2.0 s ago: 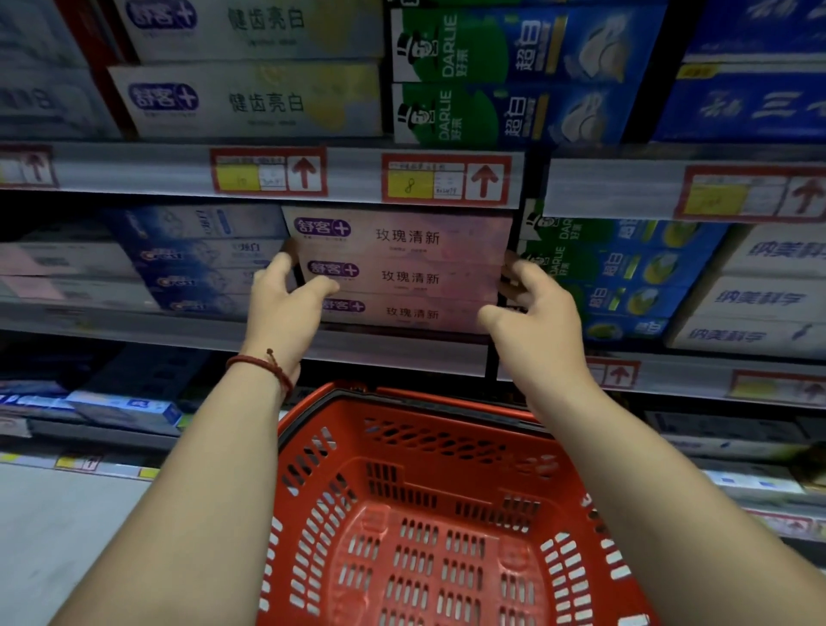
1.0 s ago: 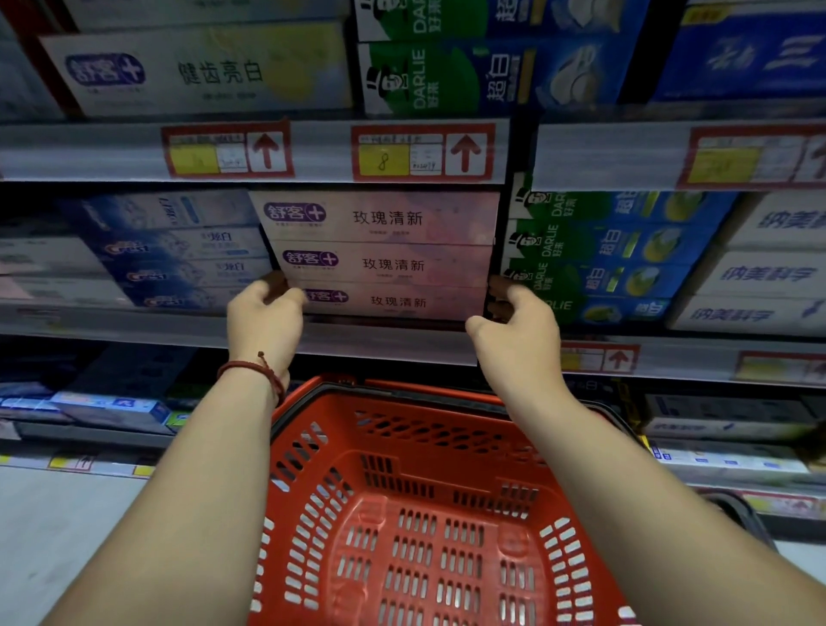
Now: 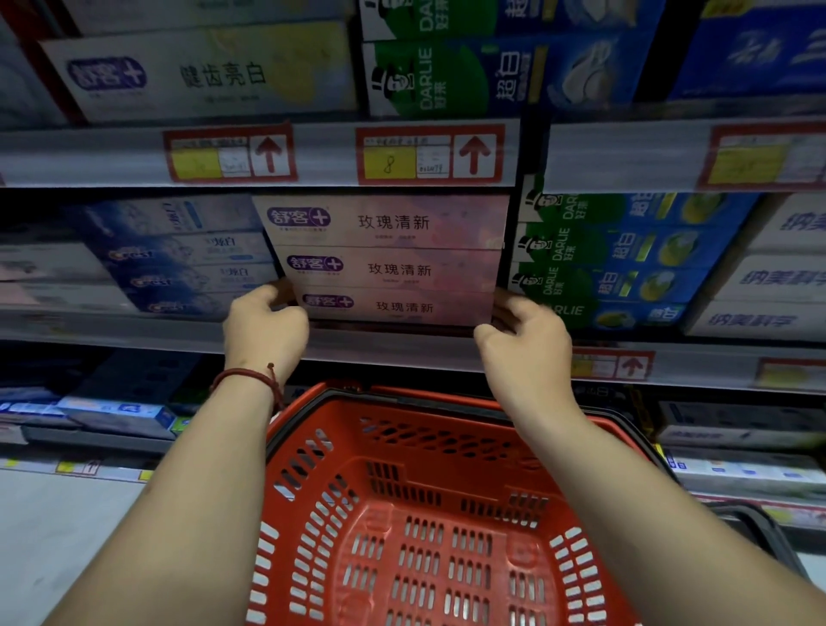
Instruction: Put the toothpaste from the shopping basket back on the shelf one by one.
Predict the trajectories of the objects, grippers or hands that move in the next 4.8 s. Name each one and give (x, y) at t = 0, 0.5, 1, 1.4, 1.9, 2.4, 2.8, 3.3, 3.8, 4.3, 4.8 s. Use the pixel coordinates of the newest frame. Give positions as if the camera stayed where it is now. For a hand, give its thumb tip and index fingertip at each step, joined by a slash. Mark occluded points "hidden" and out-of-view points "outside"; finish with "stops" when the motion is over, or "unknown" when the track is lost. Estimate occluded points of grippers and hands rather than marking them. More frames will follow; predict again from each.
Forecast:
stack of pink toothpaste boxes: (390, 268) (393, 268) (389, 268) (385, 267) (360, 267) stops
left hand: (294, 313)/(305, 303) (279, 274)/(287, 248) (288, 276)/(292, 253) (322, 265)/(312, 256) (526, 326)/(500, 314) (544, 308)/(515, 303) (531, 308)/(511, 299) (531, 305)/(518, 309) (542, 310)/(532, 328) (538, 313)/(511, 307) (533, 284)/(527, 294)
right hand: (479, 328)/(473, 298) (483, 301)/(478, 265) (490, 299)/(483, 265) (500, 304)/(497, 254) (645, 328)/(655, 295) (680, 333)/(686, 312) (682, 330)/(687, 302) (684, 329)/(686, 303) (681, 327)/(685, 307) (682, 327)/(694, 305) (713, 311)/(726, 271)

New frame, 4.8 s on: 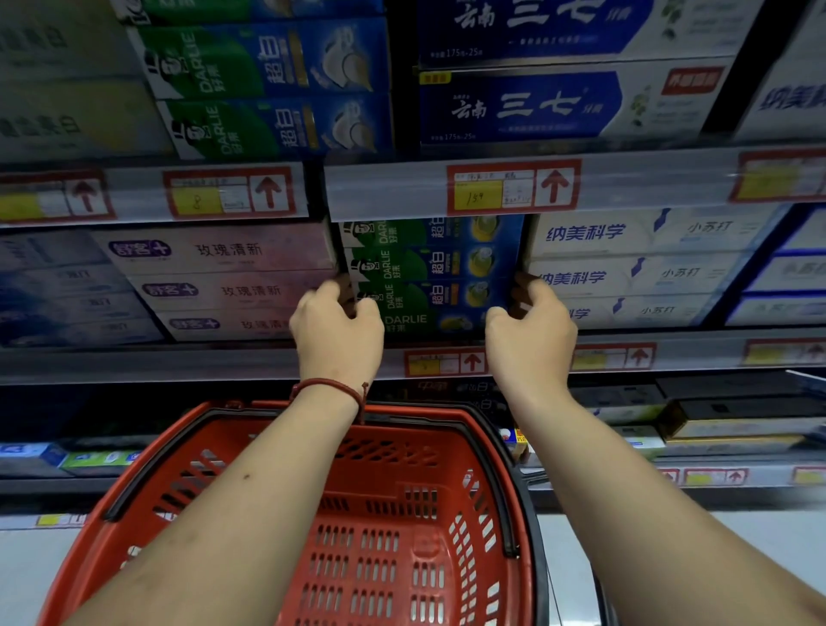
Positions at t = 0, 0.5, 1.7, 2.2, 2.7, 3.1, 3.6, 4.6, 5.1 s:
stack of green-blue Darlie lime toothpaste boxes: (430, 276) (431, 276) (429, 276) (427, 276) (386, 276) stops
stack of cream Namei baking soda toothpaste boxes: (638, 272) (638, 272) (638, 272) (638, 272) (638, 272) (593, 272) (593, 275) (609, 277) (624, 275)
left hand: (356, 296)/(357, 305) (356, 287)/(366, 295) (348, 267)/(358, 278) (367, 276)/(358, 269) (538, 329)/(520, 286) (561, 322)/(529, 307) (549, 313)/(542, 307) (577, 328)/(566, 303) (554, 275)/(544, 276)
right hand: (502, 309)/(517, 275) (497, 304)/(516, 276) (494, 281)/(521, 246) (499, 284)/(520, 249) (606, 298)/(626, 261) (713, 308)/(747, 282) (698, 308)/(703, 291) (710, 303)/(715, 288) (754, 266)/(751, 244)

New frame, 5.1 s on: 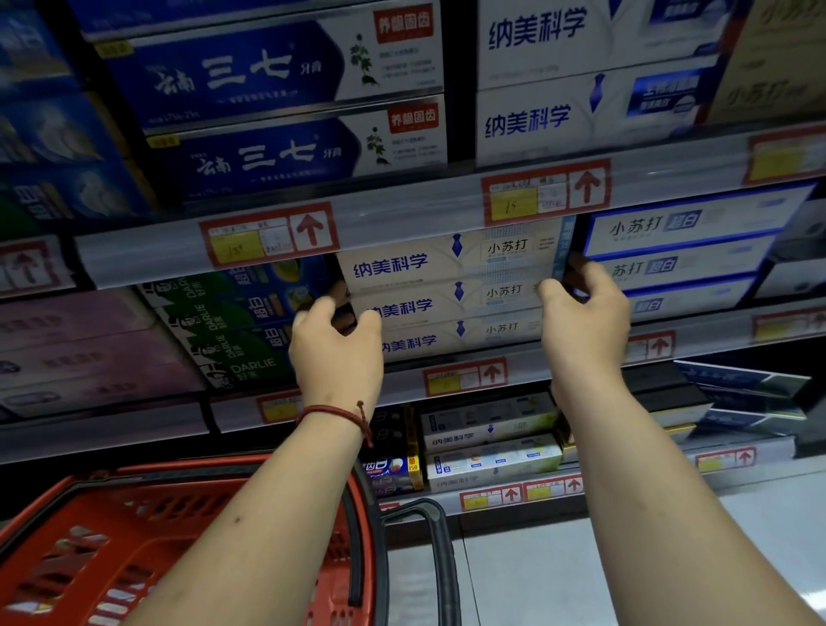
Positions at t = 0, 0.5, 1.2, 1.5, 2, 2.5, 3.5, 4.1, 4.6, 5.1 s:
stack of white blue-edged toothpaste boxes: (681, 262) (681, 262) (681, 262) (681, 262) (648, 265) (650, 266) (660, 267) (662, 265) (672, 266) (716, 256)
left hand: (364, 310)/(360, 310) (366, 314)/(369, 305) (570, 353)/(539, 308) (627, 329)/(577, 299) (621, 327)/(594, 305) (610, 321)/(580, 300) (640, 302)/(601, 263) (634, 299)/(614, 268) (657, 295)/(601, 252) (770, 227)/(754, 172)
right hand: (548, 279)/(549, 257) (539, 281)/(555, 255) (634, 314)/(643, 277) (728, 302)/(732, 278) (721, 293)/(745, 267) (730, 288)/(748, 263) (754, 257)/(782, 230) (750, 248)/(777, 225) (757, 248)/(792, 222) outside

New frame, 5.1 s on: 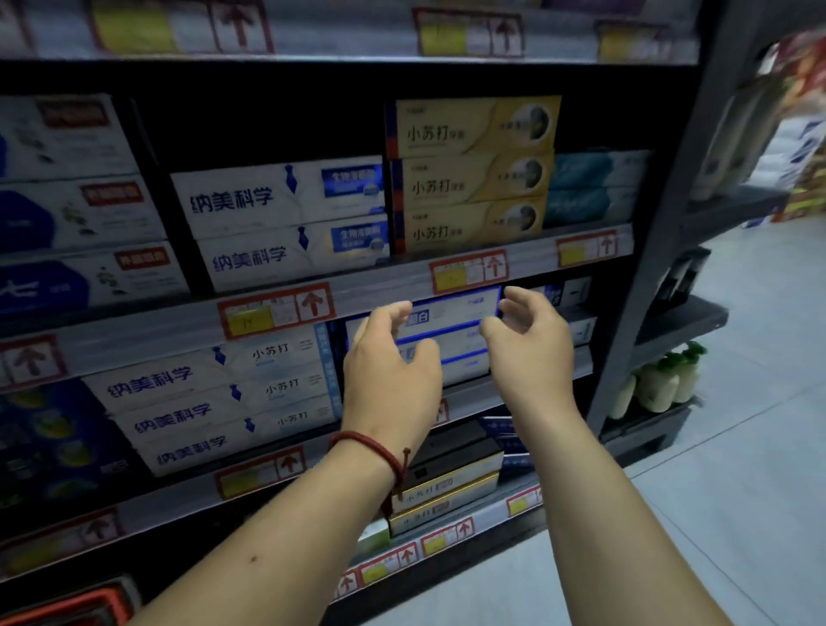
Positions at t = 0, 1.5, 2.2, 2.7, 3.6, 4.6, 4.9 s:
left hand: (420, 335)/(409, 296) (430, 237)/(402, 207) (435, 229)/(411, 206) (436, 172)/(418, 166) (364, 222)/(334, 183) (239, 271)/(204, 243) (240, 274)/(222, 259)
right hand: (490, 314)/(508, 283) (535, 222)/(532, 199) (540, 224)/(534, 200) (536, 168)/(539, 150) (474, 214)/(503, 181) (362, 241)/(379, 209) (362, 245)/(368, 218)

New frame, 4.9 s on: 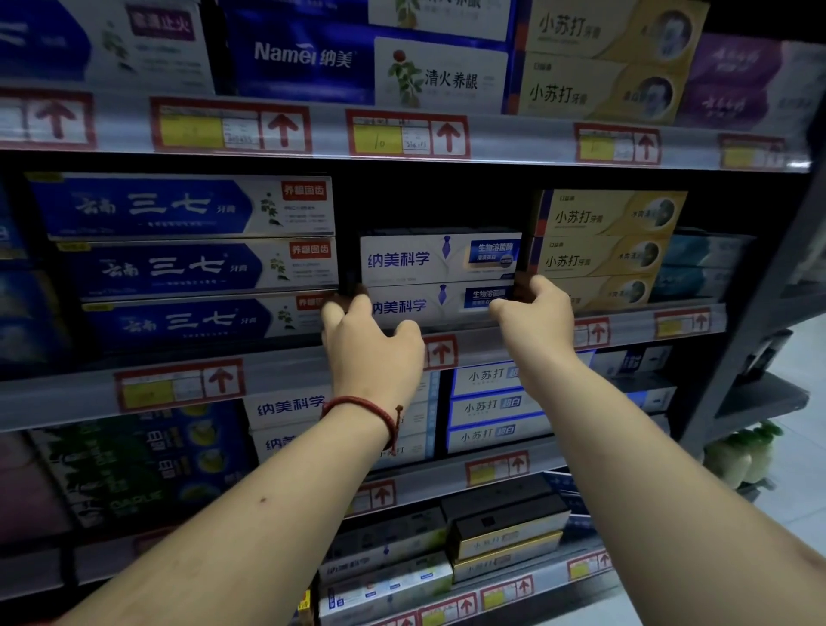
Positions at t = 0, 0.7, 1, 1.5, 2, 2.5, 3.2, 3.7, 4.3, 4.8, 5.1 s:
pair of white Namei toothpaste boxes: (441, 281) (446, 280) (446, 278) (465, 280) stops
stack of blue-white Sanqi toothpaste boxes: (200, 265) (200, 265) (200, 265) (200, 265) (254, 267) (253, 267) (242, 266) (227, 266) (210, 267) (193, 265) (193, 265)
stack of green-blue Darlie whitening toothpaste boxes: (23, 278) (23, 278) (23, 278) (23, 278) (23, 278) (23, 278) (23, 278) (23, 278) (23, 278) (23, 278) (55, 266)
left hand: (398, 322)/(375, 305) (384, 311)/(362, 284) (353, 309)/(341, 286) (135, 322)/(81, 295) (88, 337)/(90, 316) (71, 333)/(79, 329) (45, 330)/(68, 307) (42, 264)/(59, 261) (30, 282)/(27, 262) outside outside
right hand: (494, 303)/(501, 281) (492, 303)/(502, 275) (487, 304)/(513, 267) (324, 331)/(344, 285) (297, 323)/(339, 278) (293, 324)/(325, 283) (303, 320)/(320, 285) (311, 266)/(318, 234) (282, 278)/(304, 236) (69, 344)/(85, 294) outside/(41, 296)

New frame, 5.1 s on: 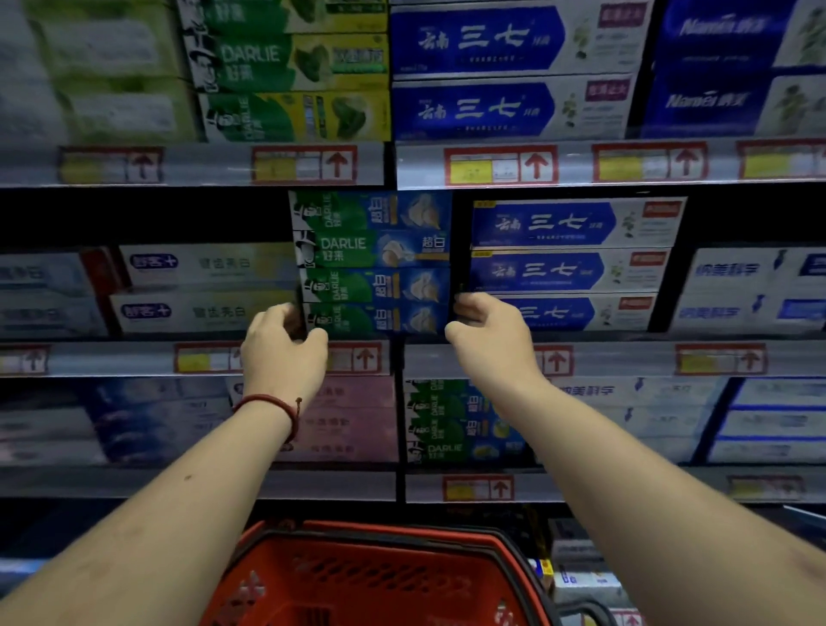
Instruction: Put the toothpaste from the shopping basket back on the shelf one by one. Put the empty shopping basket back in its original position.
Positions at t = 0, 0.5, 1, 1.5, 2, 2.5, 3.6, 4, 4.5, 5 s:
left hand: (315, 323)/(293, 305) (318, 327)/(300, 308) (304, 330)/(296, 310) (311, 342)/(295, 308) (297, 304)/(270, 269) (313, 287)/(283, 262) (316, 284)/(285, 259) (320, 235)/(290, 226) (316, 253)/(279, 227) (359, 411)/(358, 378)
right hand: (452, 323)/(460, 287) (444, 326)/(462, 287) (440, 339)/(457, 289) (442, 337)/(458, 290) (445, 307)/(459, 261) (432, 289)/(452, 255) (436, 280)/(455, 248) (425, 260)/(441, 253) (427, 267)/(440, 260) (446, 394)/(455, 336)

